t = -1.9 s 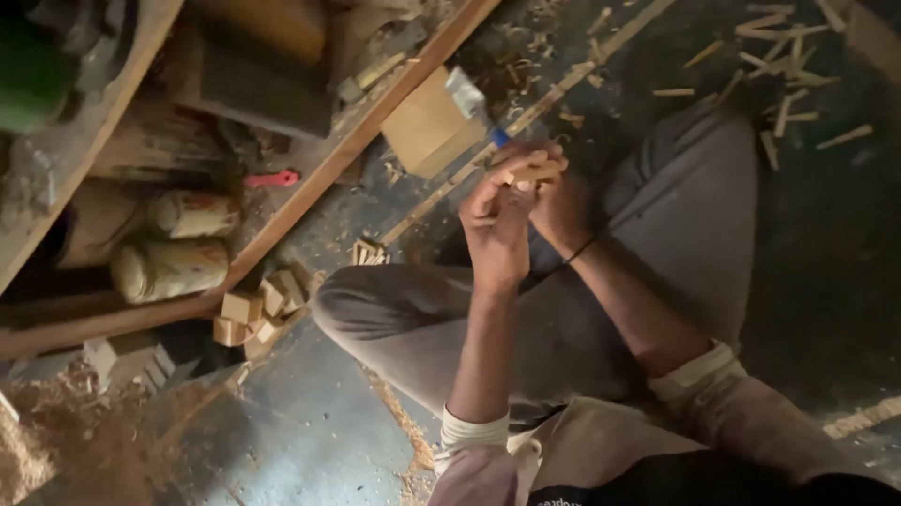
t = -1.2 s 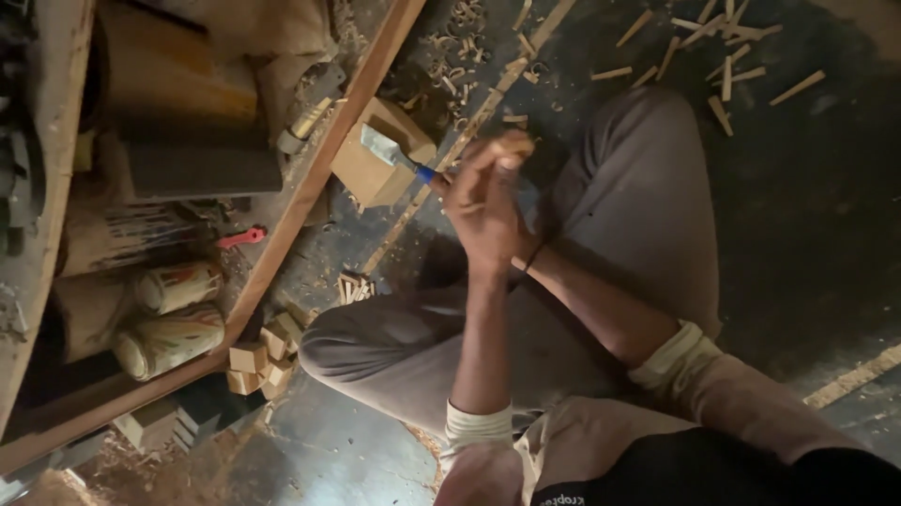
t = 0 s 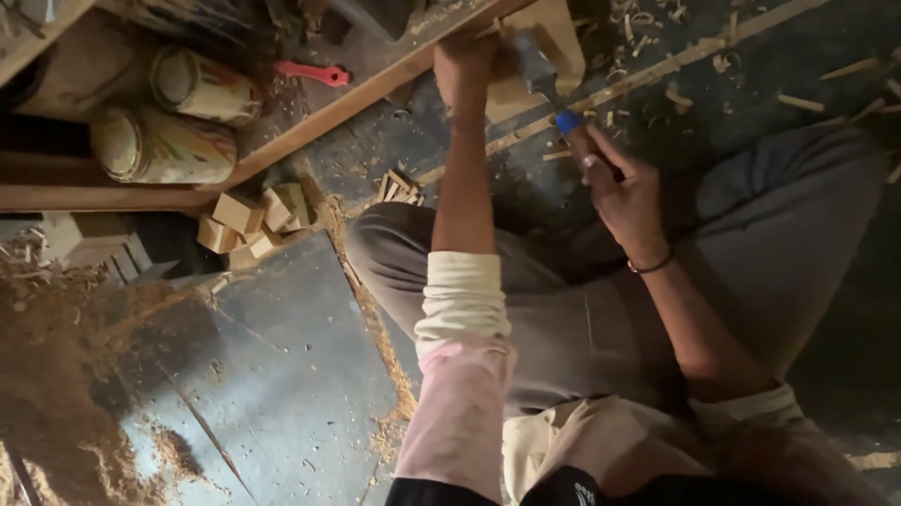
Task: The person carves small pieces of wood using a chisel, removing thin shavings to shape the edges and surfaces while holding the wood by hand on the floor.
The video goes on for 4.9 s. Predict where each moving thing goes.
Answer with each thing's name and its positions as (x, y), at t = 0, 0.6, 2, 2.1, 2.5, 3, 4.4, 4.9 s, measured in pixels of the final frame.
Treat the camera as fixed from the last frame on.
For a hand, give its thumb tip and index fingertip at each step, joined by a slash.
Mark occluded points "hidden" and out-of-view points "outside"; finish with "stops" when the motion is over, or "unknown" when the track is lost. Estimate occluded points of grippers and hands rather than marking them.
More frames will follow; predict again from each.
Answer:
wide chisel with blue collar: (566, 122) (554, 134) (553, 141) (552, 140) (544, 136) (536, 121) (543, 118) (584, 82)
left hand: (496, 36)/(470, 33) (489, 33)/(474, 33) (505, 74)/(475, 83) (503, 77)/(476, 84) (521, 86)/(468, 78) (509, 53)/(462, 66) (507, 62)/(465, 70) (497, 46)/(464, 45)
right hand: (589, 158)/(591, 127) (576, 172)/(578, 141) (571, 179)/(573, 149) (569, 181)/(571, 152) (557, 175)/(561, 144) (549, 155)/(546, 124) (558, 151)/(561, 125) (592, 130)/(602, 97)

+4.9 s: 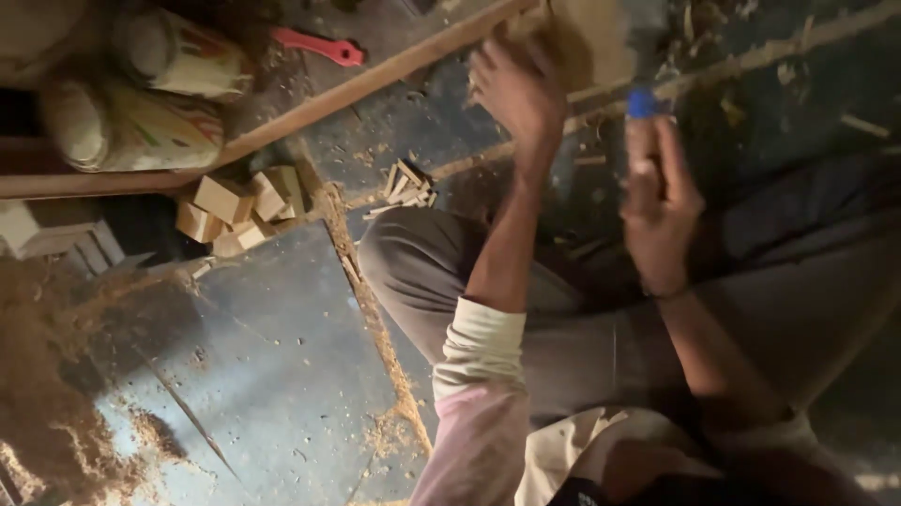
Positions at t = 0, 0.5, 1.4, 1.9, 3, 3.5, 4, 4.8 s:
wide chisel with blue collar: (642, 104) (623, 134) (652, 126) (652, 125) (655, 138) (612, 144) (612, 131) (660, 111)
small wooden peg: (546, 13) (633, 88) (639, 147) (677, 170) (557, 3) hidden hidden (579, 16)
left hand: (534, 36)/(494, 29) (617, 116)/(621, 106) (645, 174)/(624, 152) (671, 184)/(666, 164) outside/(534, 23) outside (574, 17)/(514, 28) (525, 46)/(484, 36)
right hand: (645, 165)/(660, 124) (631, 184)/(644, 143) (650, 174)/(671, 139) (650, 172)/(674, 137) (663, 185)/(680, 148) (628, 190)/(635, 157) (626, 176)/(633, 139) (675, 168)/(679, 124)

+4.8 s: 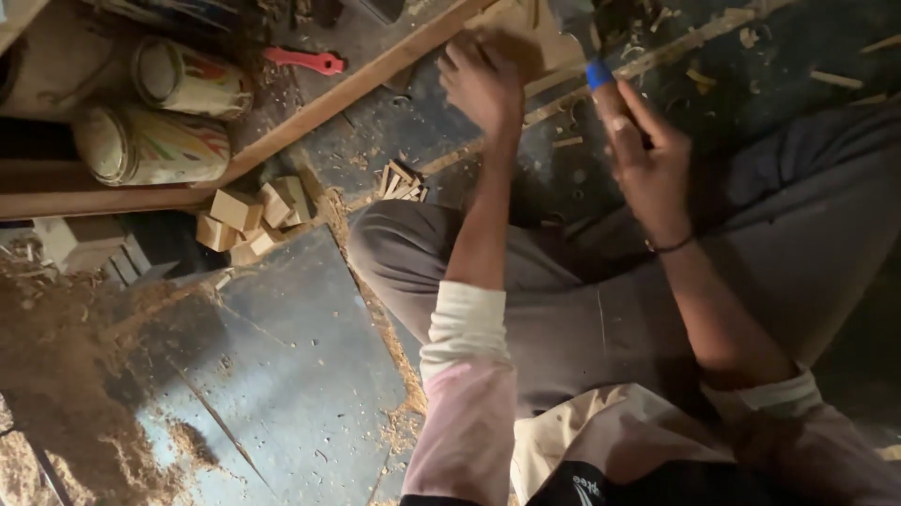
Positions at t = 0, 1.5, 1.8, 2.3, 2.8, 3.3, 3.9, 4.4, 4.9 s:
wide chisel with blue collar: (598, 74) (608, 108) (596, 110) (617, 106) (601, 119) (620, 116) (601, 121) (598, 112) (600, 105)
small wooden peg: (532, 13) (716, 133) (819, 76) hidden hidden hidden hidden hidden hidden
small wooden peg: hidden hidden hidden hidden hidden hidden (339, 300) (508, 51) (516, 10)
left hand: (488, 44)/(452, 40) (725, 137)/(741, 114) (809, 89)/(827, 65) (703, 139)/(766, 92) (397, 318)/(379, 304) (455, 325)/(450, 307) (347, 303)/(343, 291) (503, 74)/(503, 58) (505, 27)/(503, 25)
right hand: (618, 122)/(619, 85) (610, 167)/(617, 147) (612, 164)/(625, 135) (612, 157)/(629, 121) (601, 162)/(620, 120) (629, 156)/(641, 123) (616, 162)/(628, 129) (615, 153)/(624, 118) (617, 145)/(629, 112)

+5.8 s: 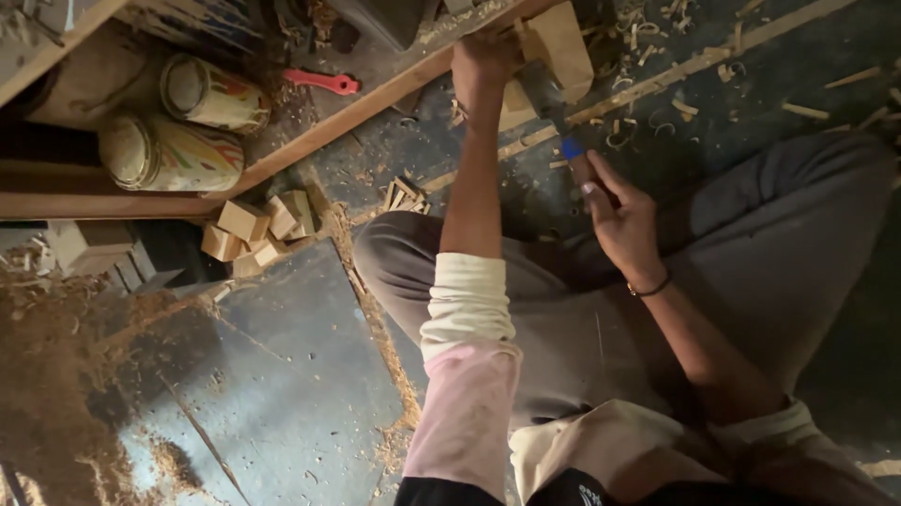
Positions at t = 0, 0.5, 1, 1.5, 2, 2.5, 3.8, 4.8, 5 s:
wide chisel with blue collar: (570, 148) (570, 147) (565, 134) (606, 128) (600, 134) (575, 148) (584, 100) (581, 153) (576, 154)
small wooden peg: (522, 35) (528, 47) (521, 47) (513, 47) (506, 48) (511, 42) hidden (515, 45) (517, 47)
left hand: (513, 34)/(493, 31) (530, 68)/(471, 75) (504, 85)/(466, 83) (520, 72)/(505, 69) (511, 58)/(503, 59) (508, 43)/(488, 45) (492, 61)/(465, 63) (511, 50)/(505, 44) (520, 61)/(494, 75)
right hand: (588, 189)/(594, 155) (581, 185)/(587, 154) (575, 165)/(578, 134) (617, 168)/(620, 137) (611, 176)/(616, 144) (594, 185)/(597, 154) (600, 144)/(607, 112) (601, 190)/(600, 160) (595, 190)/(595, 162)

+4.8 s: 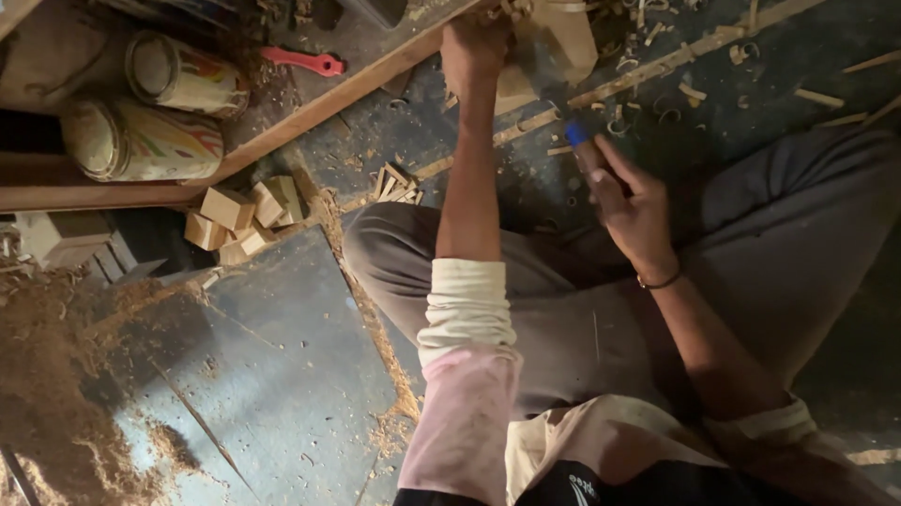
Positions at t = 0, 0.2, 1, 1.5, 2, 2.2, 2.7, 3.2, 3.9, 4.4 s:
wide chisel with blue collar: (576, 134) (570, 133) (553, 107) (570, 133) (576, 142) (552, 134) (695, 76) (631, 105) (602, 146) (571, 118)
small wooden peg: (507, 10) (510, 12) (521, 21) (528, 26) outside (511, 36) (534, 117) (572, 251) (610, 351) hidden
left hand: (503, 16)/(497, 8) (513, 27)/(486, 42) (526, 59)/(479, 62) (516, 62)/(477, 68) outside (510, 52)/(511, 44) (603, 210)/(620, 201) (575, 278)/(591, 259) (639, 376)/(594, 295) (574, 230)/(560, 227)
right hand: (596, 174)/(596, 141) (590, 173)/(590, 142) (573, 145)/(573, 115) (588, 175)/(590, 145) (593, 185)/(596, 152) (570, 170)/(575, 144) (692, 120)/(708, 92) (640, 148)/(649, 119) (620, 196)/(620, 153) (591, 159)/(597, 125)

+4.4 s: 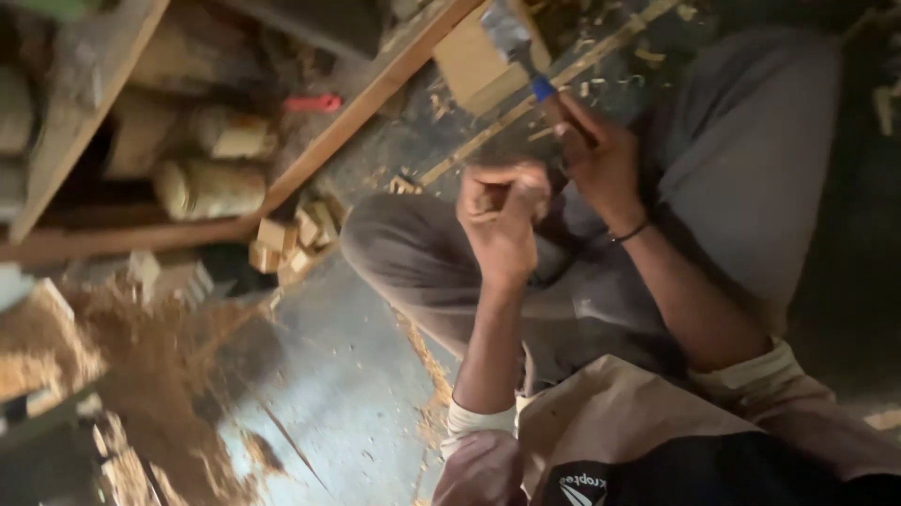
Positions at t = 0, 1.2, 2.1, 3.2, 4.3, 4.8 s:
wide chisel with blue collar: (542, 89) (621, 39) (577, 78) (552, 99) (593, 88) (572, 107)
small wooden peg: hidden (488, 55) (503, 25) hidden hidden (514, 8)
left hand: (530, 172)/(521, 173) (492, 71)/(485, 64) (494, 19)/(477, 9) (532, 55)/(484, 61) (515, 32)/(506, 34) (511, 10)/(493, 9)
right hand: (564, 123)/(568, 93) (629, 90)/(650, 52) (598, 112)/(607, 83) (562, 129)/(568, 99) (607, 129)/(613, 95) (591, 147)/(595, 112)

